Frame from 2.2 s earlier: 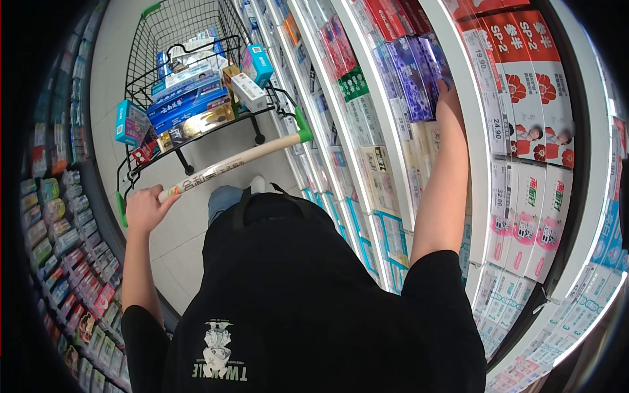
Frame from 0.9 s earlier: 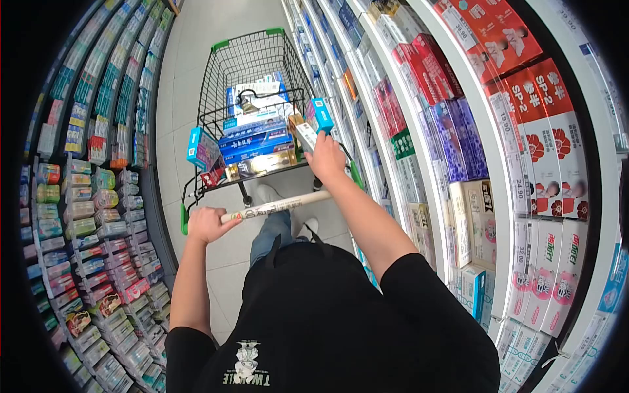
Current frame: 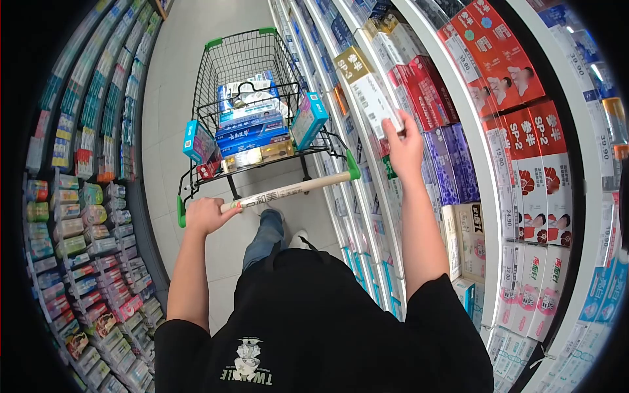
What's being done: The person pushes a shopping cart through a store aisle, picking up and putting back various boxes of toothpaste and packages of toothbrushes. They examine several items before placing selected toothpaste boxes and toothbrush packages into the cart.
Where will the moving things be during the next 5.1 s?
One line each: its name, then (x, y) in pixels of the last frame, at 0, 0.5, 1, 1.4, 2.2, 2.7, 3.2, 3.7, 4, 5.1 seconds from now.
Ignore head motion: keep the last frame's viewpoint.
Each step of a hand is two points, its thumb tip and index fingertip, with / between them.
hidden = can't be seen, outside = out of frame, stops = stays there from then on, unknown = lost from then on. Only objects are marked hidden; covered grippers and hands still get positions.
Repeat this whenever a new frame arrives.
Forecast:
shopping cart with green corners: (253, 112) (244, 92) (234, 80) (224, 81) (230, 84) (239, 78) (245, 45) (244, 61) (245, 59) (240, 58)
white and gold SP-3 toothpaste box: (369, 93) (394, 38) (397, 29) (400, 41) stops
dark red toothpaste box: (208, 167) (208, 167) (208, 167) (208, 167) (208, 167) (209, 139) (238, 140) (388, 95) (422, 84) (416, 89)
left hand: (241, 210)/(217, 214) (232, 186)/(210, 191) (228, 176)/(208, 184) (225, 170)/(206, 179) (221, 163)/(215, 175) (206, 129)/(198, 125) (194, 130)/(195, 121) (228, 141)/(217, 138) (228, 139)/(216, 138) (232, 137)/(216, 142)
right hand: (385, 122)/(392, 114) (398, 50)/(409, 43) (391, 40)/(410, 36) (356, 46)/(364, 36) (283, 132)/(294, 143) (282, 126)/(293, 137) (257, 105)/(265, 74) (388, 99)/(406, 92) (419, 99)/(436, 84) (411, 90)/(443, 92)

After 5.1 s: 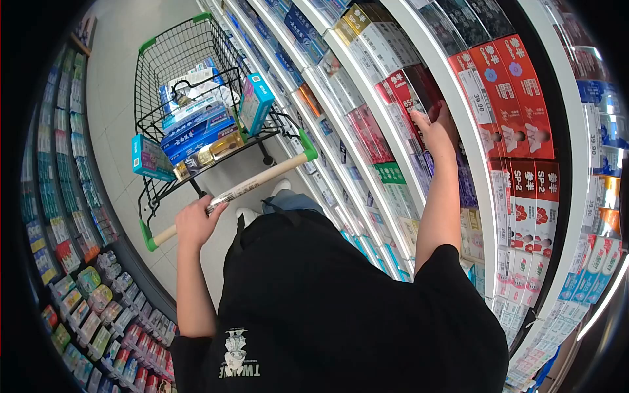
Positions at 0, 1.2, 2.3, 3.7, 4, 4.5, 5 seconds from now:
shopping cart with green corners: (199, 110) (209, 124) stops
dark red toothpaste box: (411, 103) (413, 107) (395, 107) (420, 102) (414, 102) (412, 100) (412, 108)
left hand: (225, 204)/(208, 212) (241, 225)/(222, 234) (242, 225)/(225, 230) (253, 210)/(245, 205) (255, 210)/(245, 205) (257, 209)/(246, 206) (254, 212)/(248, 214)
right hand: (410, 111)/(439, 104) (335, 159)/(338, 153) (402, 138)/(421, 130) (420, 126)/(441, 120) (416, 120)/(446, 110) (412, 116)/(443, 105) (267, 195)/(281, 194)

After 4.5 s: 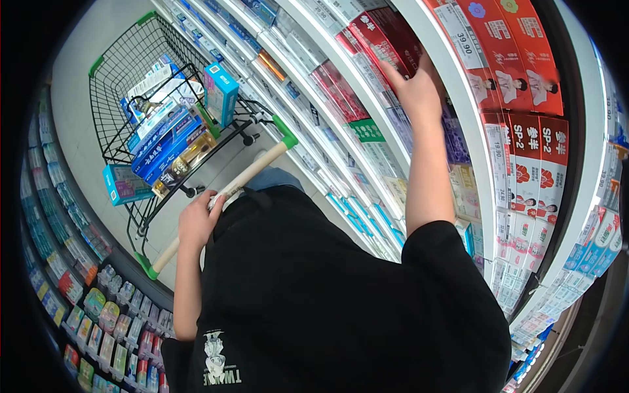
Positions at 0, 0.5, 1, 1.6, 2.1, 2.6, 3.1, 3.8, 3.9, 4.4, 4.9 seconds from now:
shopping cart with green corners: (163, 118) (164, 118) (152, 132) (137, 128) (122, 118) (105, 90) (93, 51) (92, 32) (93, 31) hidden hidden
blue toothpaste box with white lettering: (166, 142) (166, 142) (166, 142) (163, 136) (152, 140) (145, 115) (157, 15) outside hidden hidden hidden
left hand: (223, 196)/(214, 195) (221, 201)/(217, 203) (200, 193)/(201, 193) (133, 150)/(124, 162) (127, 172)/(127, 169) (111, 153)/(118, 158) (110, 139)/(102, 155) (98, 100)/(90, 116) (96, 98)/(88, 114) (95, 83)/(86, 101) (94, 80)/(86, 99)
right hand: (382, 65)/(420, 50) (230, 179)/(248, 173) (225, 165)/(241, 166) (222, 161)/(237, 159) (194, 138)/(188, 96) (174, 108)/(163, 88) (151, 37)/(161, 26) unknown

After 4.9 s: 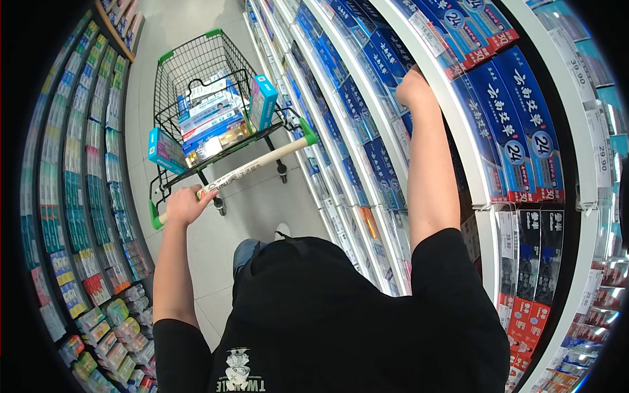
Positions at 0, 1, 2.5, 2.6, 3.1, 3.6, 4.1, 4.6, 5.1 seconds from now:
shopping cart with green corners: (209, 110) (183, 114) (171, 42) (171, 42) (171, 42) (182, 37) (181, 40) (183, 39) (190, 24)
blue toothpaste box with white lettering: (395, 57) (343, 12) hidden hidden hidden hidden hidden hidden hidden
bright blue toothpaste box: (213, 132) (213, 132) (182, 85) (186, 87) (207, 68) outside outside outside outside
shiny gold toothpaste box: (217, 144) (217, 144) (217, 144) (217, 144) (217, 144) (217, 144) (217, 144) (204, 120) (214, 115)
left hand: (217, 193)/(199, 199) (202, 194)/(185, 203) (156, 84)/(153, 89) (156, 86)/(155, 89) (167, 75)/(171, 73) (174, 99)/(163, 113) (175, 94)/(164, 108) (174, 88)/(167, 88) (196, 77)/(188, 76)
right hand: (405, 89)/(424, 60) (237, 150)/(248, 152) (209, 86)/(221, 58) (204, 80)/(213, 46) (223, 56)/(215, 33) outside outside (219, 64)/(224, 62) (220, 54)/(223, 34)

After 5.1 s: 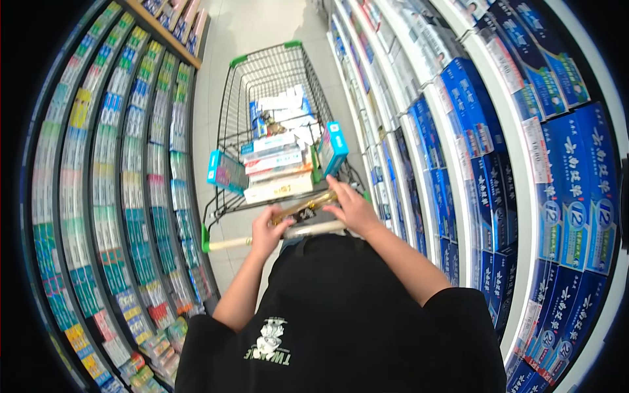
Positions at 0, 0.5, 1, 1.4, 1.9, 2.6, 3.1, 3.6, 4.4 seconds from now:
shopping cart with green corners: (275, 140) (277, 123) (265, 101) (253, 73) (250, 49) (271, 18) (281, 5) stops
shiny gold toothpaste box: (304, 208) (312, 174) (313, 105) (282, 78) (265, 72) (274, 8) stops
white and teal toothpaste box: (269, 145) (269, 145) (269, 145) (269, 145) (269, 145) (273, 44) outside (413, 1) (411, 3)
left hand: (293, 222)/(281, 213) (293, 223)/(270, 221) (289, 177)/(269, 189) (285, 147)/(273, 164) (290, 114)/(278, 122) (291, 75)/(279, 78) (285, 54)/(273, 56) (280, 45)/(269, 47) (280, 42)/(268, 44)
right hand: (325, 209)/(329, 177) (331, 186)/(341, 161) (340, 120)/(353, 109) (314, 94)/(325, 88) (294, 81)/(305, 75) (287, 41)/(286, 34) (311, 3)/outside (412, 7)/(427, 5) (415, 8)/(424, 12)

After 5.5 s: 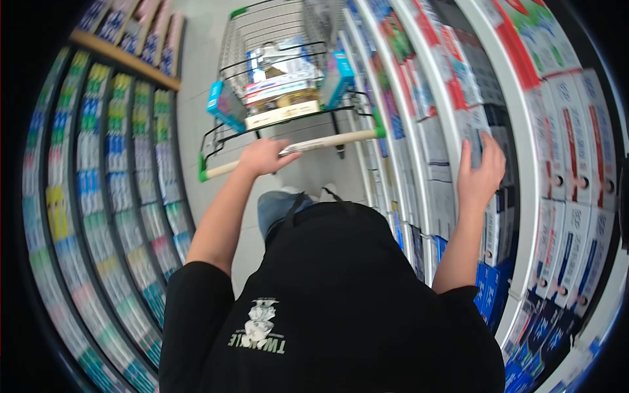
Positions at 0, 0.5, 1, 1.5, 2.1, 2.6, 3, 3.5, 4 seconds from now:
shopping cart with green corners: (280, 79) (278, 100) (279, 97) (275, 97) (274, 93) (285, 86) (288, 88) (284, 82) (276, 56)
Colgate toothpaste box: (280, 93) (280, 93) (284, 116) (275, 121) (275, 113) (349, 123) (421, 120) (442, 111) (455, 98)
left hand: (298, 155)/(280, 154) (305, 185)/(289, 186) (274, 135)/(263, 126) (259, 122)/(247, 132) (242, 125)/(255, 127) (295, 149)/(306, 157) (282, 198)/(258, 195) (275, 183)/(250, 182) (260, 150)/(237, 151)
right hand: (465, 142)/(482, 133) (335, 167)/(344, 170) (326, 171)/(335, 175) (327, 170)/(336, 176) (325, 168)/(332, 165) (336, 144)/(335, 128) (409, 142)/(404, 121) (414, 128)/(427, 108) (448, 105)/(446, 96)

